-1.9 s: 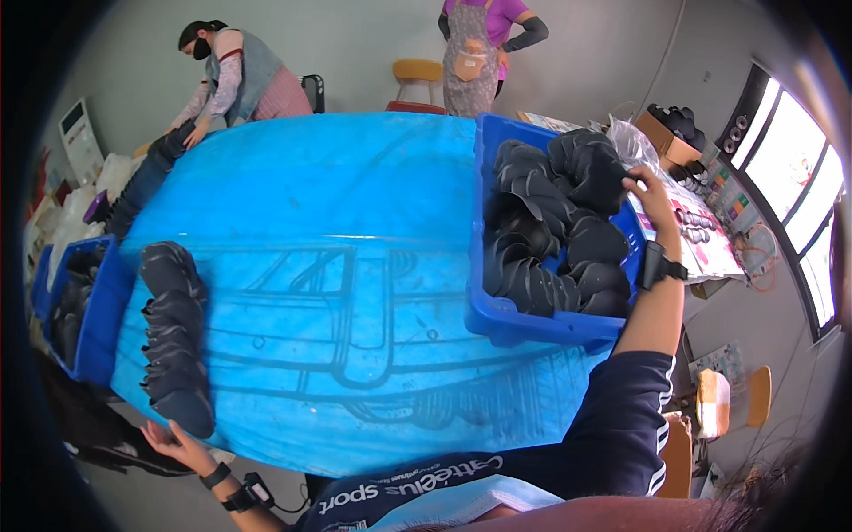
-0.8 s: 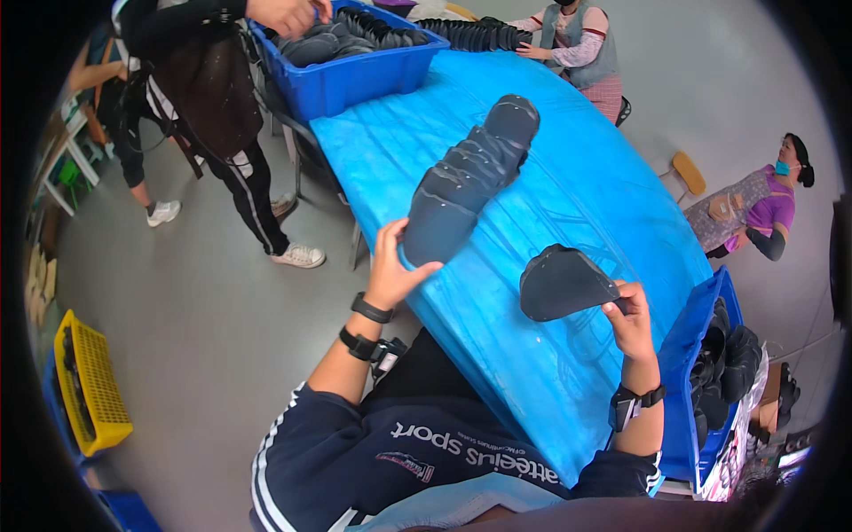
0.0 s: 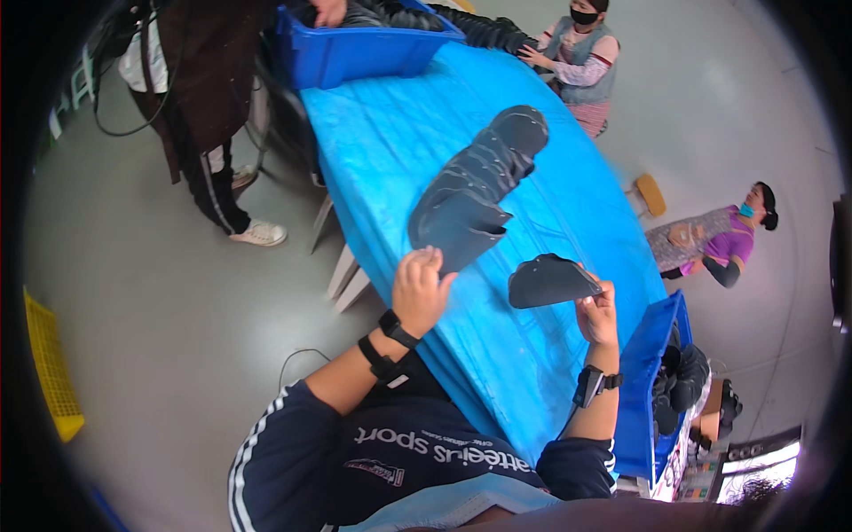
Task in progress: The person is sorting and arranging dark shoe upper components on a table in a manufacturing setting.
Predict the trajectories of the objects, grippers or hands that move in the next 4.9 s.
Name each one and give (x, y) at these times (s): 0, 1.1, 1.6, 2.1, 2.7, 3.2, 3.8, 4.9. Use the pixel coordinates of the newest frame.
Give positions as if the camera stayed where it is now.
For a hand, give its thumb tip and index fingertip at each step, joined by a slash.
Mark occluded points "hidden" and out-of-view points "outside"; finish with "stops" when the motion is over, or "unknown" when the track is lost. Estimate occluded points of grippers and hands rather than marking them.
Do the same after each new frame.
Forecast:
row of nested dark shoe pieces: (477, 184) (483, 188) (478, 182) (482, 192) (483, 191) (516, 197) (546, 208) (540, 210)
curved dark shoe piece: (551, 282) (662, 352) (623, 330) (607, 336) (582, 354) (584, 336) (585, 333) (539, 348)
left hand: (452, 271)/(437, 248) (479, 280)/(444, 229) (494, 268)/(479, 213) (490, 291)/(489, 261) (466, 275)/(465, 246) (483, 252)/(514, 215) (535, 259)/(554, 240) (522, 318)/(530, 298)
right hand: (585, 294)/(592, 286) (672, 372)/(682, 358) (646, 349)/(654, 335) (634, 352)/(639, 345) (612, 367)/(614, 363) (602, 356)/(607, 349) (599, 357)/(603, 348) (579, 370)/(575, 341)

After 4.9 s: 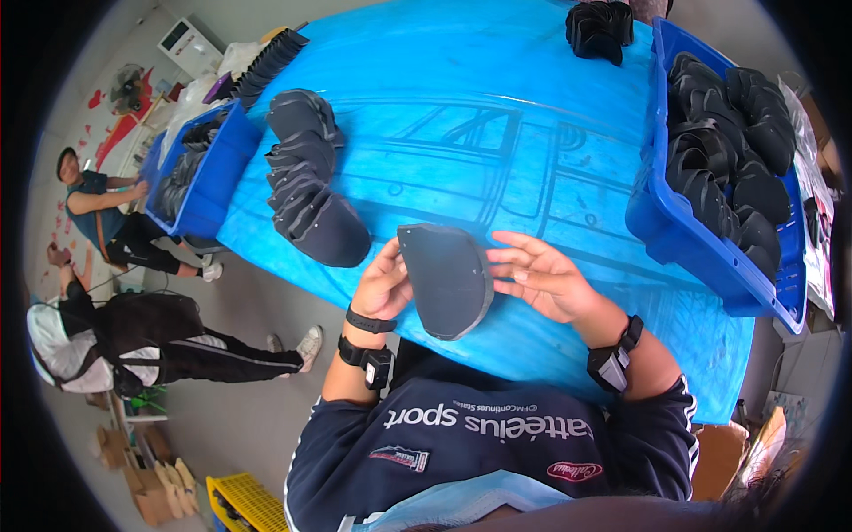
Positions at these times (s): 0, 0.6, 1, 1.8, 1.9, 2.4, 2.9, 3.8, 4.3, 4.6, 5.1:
row of nested dark shoe pieces: (305, 177) (308, 176) (314, 177) (290, 188) (285, 197) (287, 197) (287, 190) (276, 174) stops
curved dark shoe piece: (446, 279) (480, 267) (485, 265) (510, 247) (496, 248) (536, 214) (768, 225) hidden hidden hidden hidden
left hand: (407, 262)/(412, 229) (337, 232)/(313, 205) (309, 248)/(297, 219) (334, 212)/(335, 203) (326, 213)/(328, 201) (320, 221)/(320, 205) (361, 258)/(350, 233) (160, 274)/(136, 270) (216, 218)/(216, 186) (202, 189)/(193, 173) (186, 245)/(162, 232)
right hand: (521, 268)/(497, 231) (507, 268)/(498, 251) (513, 263)/(504, 247) (538, 245)/(529, 216) (529, 243)/(515, 215) (587, 214)/(581, 181) (794, 230)/(799, 219) (501, 256)/(481, 229) (505, 263)/(493, 241) stops

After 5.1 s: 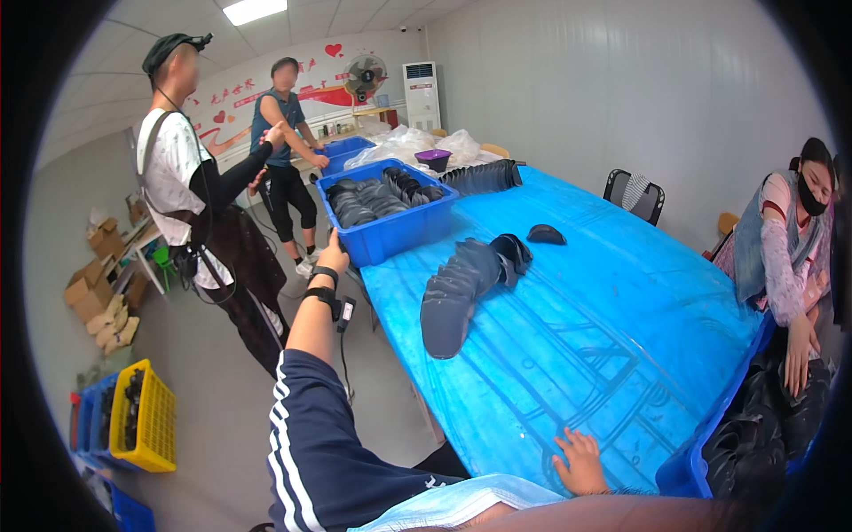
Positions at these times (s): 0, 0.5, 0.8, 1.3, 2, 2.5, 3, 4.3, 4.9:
left hand: (340, 250)/(331, 221) (389, 265)/(389, 233) (419, 270)/(434, 266) (405, 230)/(394, 205) (450, 344)/(443, 312) (450, 345)/(439, 314) (480, 380)/(484, 373) stops

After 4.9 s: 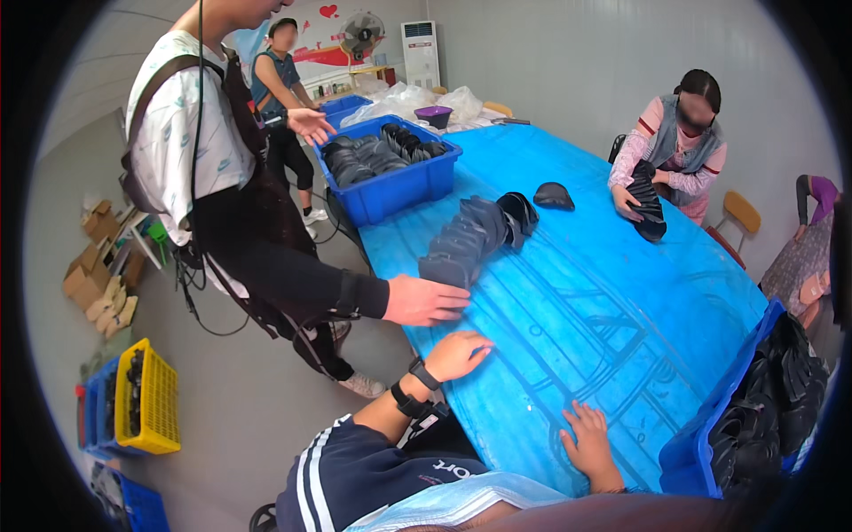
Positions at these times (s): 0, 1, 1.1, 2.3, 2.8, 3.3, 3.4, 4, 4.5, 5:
curved dark shoe piece: (554, 197) (554, 197) (554, 197) (563, 199) (636, 231) (658, 385) (656, 399) (657, 404) (613, 400) (564, 382)
left hand: (486, 350)/(490, 343) (480, 347)/(484, 339) (480, 347)/(483, 340) (556, 214)/(554, 212) (617, 221)/(619, 215) (604, 353)/(620, 348) (600, 366)/(618, 360) (612, 353)/(624, 349) (521, 348)/(524, 307) (514, 375)/(515, 322)

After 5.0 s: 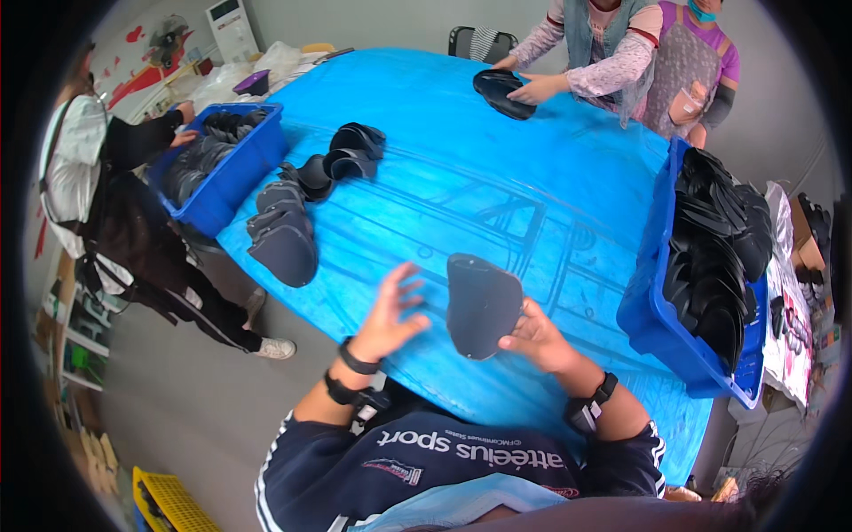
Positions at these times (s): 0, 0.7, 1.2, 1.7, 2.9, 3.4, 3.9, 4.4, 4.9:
row of nested dark shoe pieces: (285, 214) (283, 213) (277, 199) (268, 202) (285, 198) stops
curved dark shoe piece: (481, 306) (291, 251) (260, 235) (263, 245) stops
left hand: (426, 317)/(402, 260) (309, 265)/(251, 257) (278, 244)/(222, 234) (344, 192)/(310, 140) (359, 227)/(358, 222) (362, 228)/(358, 224) (355, 227)/(352, 225) stops
right hand: (502, 337)/(500, 299) (494, 325)/(495, 298) (494, 328)/(493, 301) (493, 326)/(493, 299) (502, 322)/(503, 321) (508, 318)/(509, 323) (514, 320)/(515, 326) (510, 323)/(512, 323) (507, 322)/(509, 322)

